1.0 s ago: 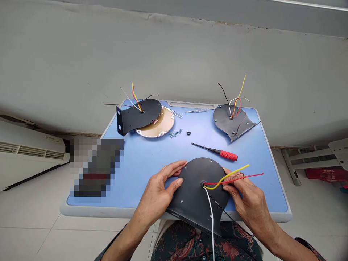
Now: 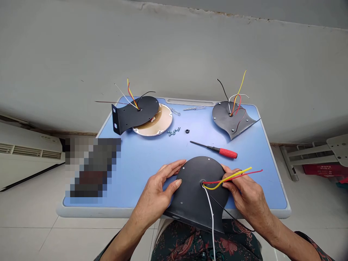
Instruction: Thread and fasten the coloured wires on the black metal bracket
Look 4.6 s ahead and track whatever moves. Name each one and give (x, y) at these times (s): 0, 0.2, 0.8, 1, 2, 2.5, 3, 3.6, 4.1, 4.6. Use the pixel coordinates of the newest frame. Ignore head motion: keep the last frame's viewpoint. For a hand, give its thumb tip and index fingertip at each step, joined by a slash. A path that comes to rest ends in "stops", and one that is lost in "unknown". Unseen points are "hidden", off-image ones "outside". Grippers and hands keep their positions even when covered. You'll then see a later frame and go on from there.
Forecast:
black metal bracket with coloured wires: (201, 186) (201, 186) (202, 187) (202, 188) (202, 187) (202, 187) (203, 188) (201, 188) (203, 190) (202, 195)
left hand: (182, 179)/(185, 162) (182, 179)/(185, 162) (180, 181)/(185, 159) (179, 182)/(185, 160) (179, 182)/(189, 165) (181, 181)/(188, 167) (184, 181)/(188, 166) (183, 181)/(188, 166) (180, 182)/(181, 165) (158, 218)/(163, 198)
right hand: (229, 180)/(219, 180) (228, 180)/(218, 178) (227, 181)/(219, 182) (227, 179)/(221, 182) (227, 178)/(221, 183) (239, 178)/(238, 182) (238, 196)/(237, 201) (234, 202)/(233, 208) (244, 193)/(243, 196) (247, 242)/(241, 241)

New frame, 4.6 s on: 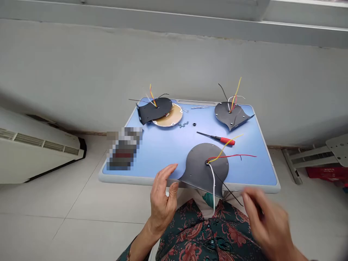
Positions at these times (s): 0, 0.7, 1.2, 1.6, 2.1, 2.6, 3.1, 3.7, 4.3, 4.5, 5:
black metal bracket with coloured wires: (206, 165) (208, 166) (214, 165) (213, 164) (213, 160) (213, 160) (212, 159) (202, 163) stops
left hand: (174, 178)/(177, 166) (181, 165)/(187, 152) (184, 163)/(192, 151) (190, 162)/(194, 150) (192, 152)/(197, 140) (207, 181)/(195, 149) (209, 180)/(196, 146) (195, 188)/(189, 144) (195, 181)/(189, 144) stops
right hand: (239, 196)/(235, 197) (220, 190)/(218, 190) (244, 171)/(235, 174) (244, 165)/(239, 169) (243, 165)/(238, 173) (242, 161)/(236, 154) (235, 165)/(229, 153) (227, 175)/(224, 175) (232, 171)/(227, 167) (232, 171)/(227, 171) (233, 170)/(225, 171)

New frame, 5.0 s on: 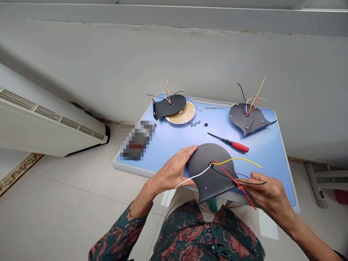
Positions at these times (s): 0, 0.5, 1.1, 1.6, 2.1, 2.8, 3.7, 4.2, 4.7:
black metal bracket with coloured wires: (212, 167) (212, 169) (211, 168) (211, 168) (212, 168) (212, 168) (209, 167) (201, 164) (213, 168)
left hand: (201, 188)/(202, 147) (201, 186)/(201, 147) (202, 186)/(202, 147) (200, 187)/(202, 149) (200, 189)/(202, 148) (200, 191)/(202, 149) (203, 216)/(194, 154) (196, 195)/(191, 154) (202, 205)/(195, 156)

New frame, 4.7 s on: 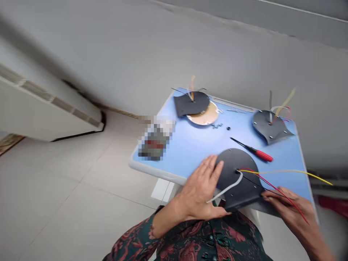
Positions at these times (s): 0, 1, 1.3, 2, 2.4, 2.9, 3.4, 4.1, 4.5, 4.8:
left hand: (230, 214)/(225, 163) (226, 206)/(232, 167) (223, 204)/(234, 168) (228, 206)/(234, 168) (224, 200)/(225, 160) (231, 163)/(227, 144) (229, 163)/(231, 150) (228, 163)/(231, 149) (229, 163)/(233, 150) (236, 170)/(240, 157)
right hand: (269, 199)/(263, 196) (268, 196)/(263, 196) (268, 195)/(262, 196) (268, 194)/(262, 197) (269, 194)/(262, 197) (267, 193)/(262, 195) (268, 193)/(265, 196) (265, 192)/(262, 196) stops

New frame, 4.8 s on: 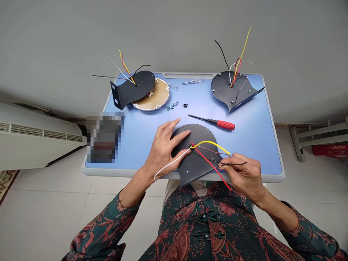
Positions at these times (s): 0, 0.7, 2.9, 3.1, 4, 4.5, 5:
black metal bracket with coloured wires: (192, 150) (194, 149) (205, 157) (206, 156) (209, 158) (201, 146) (205, 160)
left hand: (191, 148)/(192, 133) (191, 142)/(193, 146) (212, 140)/(209, 133) (200, 145)/(198, 148) (204, 148)/(205, 145) (216, 147)/(208, 143) (211, 157)/(206, 148)
right hand: (222, 161)/(220, 166) (222, 162)/(219, 168) (227, 175)/(223, 171) (234, 169)/(232, 160) (236, 166)/(234, 172) unknown

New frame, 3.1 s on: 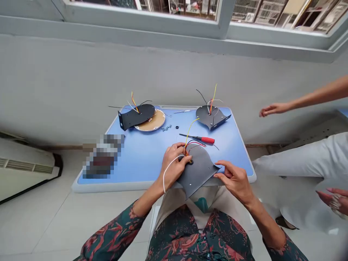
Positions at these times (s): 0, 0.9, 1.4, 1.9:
black metal bracket with coloured wires: (194, 165) (196, 166) (190, 157) (193, 167)
left hand: (189, 156)/(187, 159) (192, 158)/(193, 156) (201, 155)/(195, 155) (198, 163)/(193, 156)
right hand: (216, 173)/(214, 166) (218, 170)/(217, 175) unknown

